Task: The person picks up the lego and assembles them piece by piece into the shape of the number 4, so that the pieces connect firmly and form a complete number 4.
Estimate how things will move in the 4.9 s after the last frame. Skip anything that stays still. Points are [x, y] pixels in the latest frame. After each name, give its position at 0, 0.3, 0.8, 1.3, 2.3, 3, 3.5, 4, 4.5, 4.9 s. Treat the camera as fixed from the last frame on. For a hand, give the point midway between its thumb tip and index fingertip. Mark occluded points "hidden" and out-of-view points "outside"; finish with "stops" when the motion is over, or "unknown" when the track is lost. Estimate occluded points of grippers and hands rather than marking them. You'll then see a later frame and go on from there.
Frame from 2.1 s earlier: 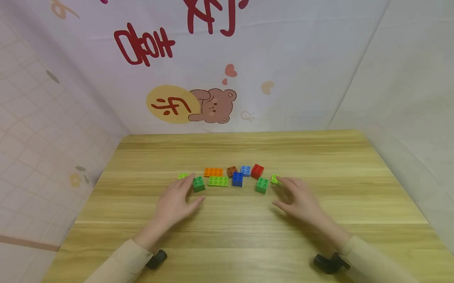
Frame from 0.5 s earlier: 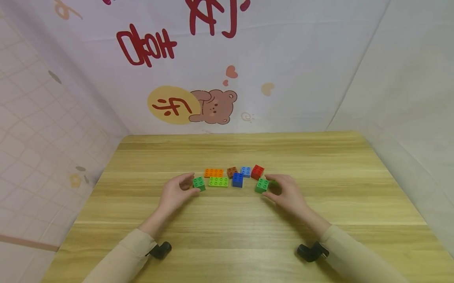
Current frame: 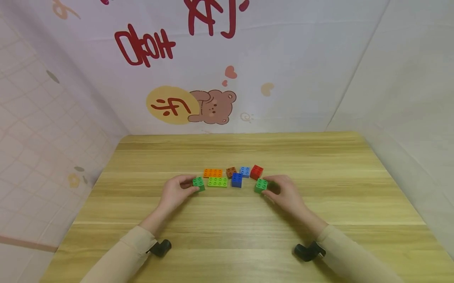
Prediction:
green square brick: [199, 184] [199, 185] [210, 186] [225, 187] [243, 190] stops
green square brick: [261, 186] [256, 189] [247, 197] [245, 197] [246, 200] stops
left hand: [197, 183] [197, 184] [208, 186] [224, 188] [243, 188] stops
right hand: [264, 187] [260, 190] [250, 197] [247, 197] stops

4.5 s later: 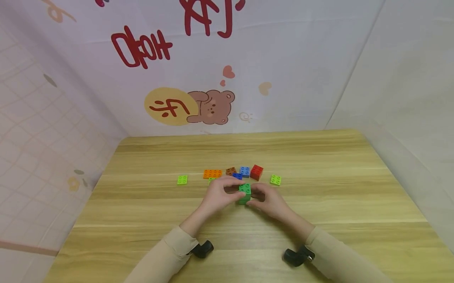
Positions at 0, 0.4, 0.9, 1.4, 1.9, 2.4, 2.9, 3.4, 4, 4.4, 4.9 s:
left hand: [246, 189] [246, 190] [246, 190] [246, 191] [246, 191] [246, 191] [245, 190] [234, 189] [215, 185] [201, 180] [203, 181]

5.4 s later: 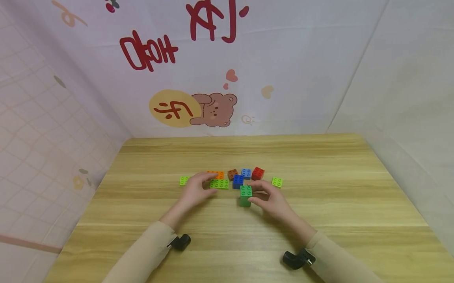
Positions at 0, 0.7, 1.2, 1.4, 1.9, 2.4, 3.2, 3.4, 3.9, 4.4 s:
long lime green plate: [219, 184] [220, 184] [220, 185] [220, 186] [221, 187] [220, 188] [223, 181] [227, 182] [238, 186] [242, 187]
left hand: [218, 183] [221, 185] [221, 187] [221, 188] [223, 189] [222, 189] [224, 184] [228, 184] [240, 189] [243, 189]

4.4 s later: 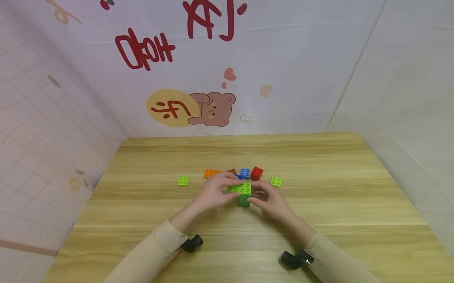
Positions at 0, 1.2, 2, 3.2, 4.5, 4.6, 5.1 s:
left hand: [242, 189] [242, 190] [243, 191] [243, 190] [239, 182] [234, 178] [221, 171]

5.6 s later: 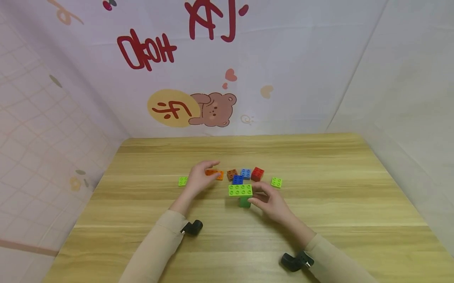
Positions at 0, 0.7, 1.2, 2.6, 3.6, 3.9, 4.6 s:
long orange plate: [215, 174] [215, 174] [216, 175] [213, 179] [222, 185] [226, 188] [226, 191]
left hand: [220, 168] [220, 172] [220, 175] [219, 178] [229, 184] [232, 187] [234, 188]

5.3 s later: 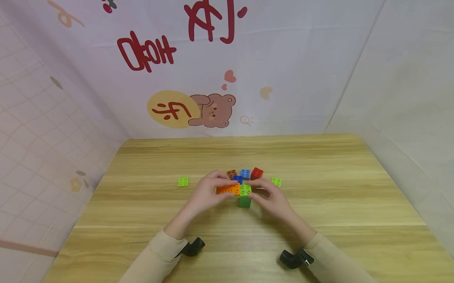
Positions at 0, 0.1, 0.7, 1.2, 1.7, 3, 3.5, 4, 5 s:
left hand: [236, 190] [236, 190] [236, 190] [236, 190] [236, 190] [235, 187] [208, 175] [189, 171] [185, 180]

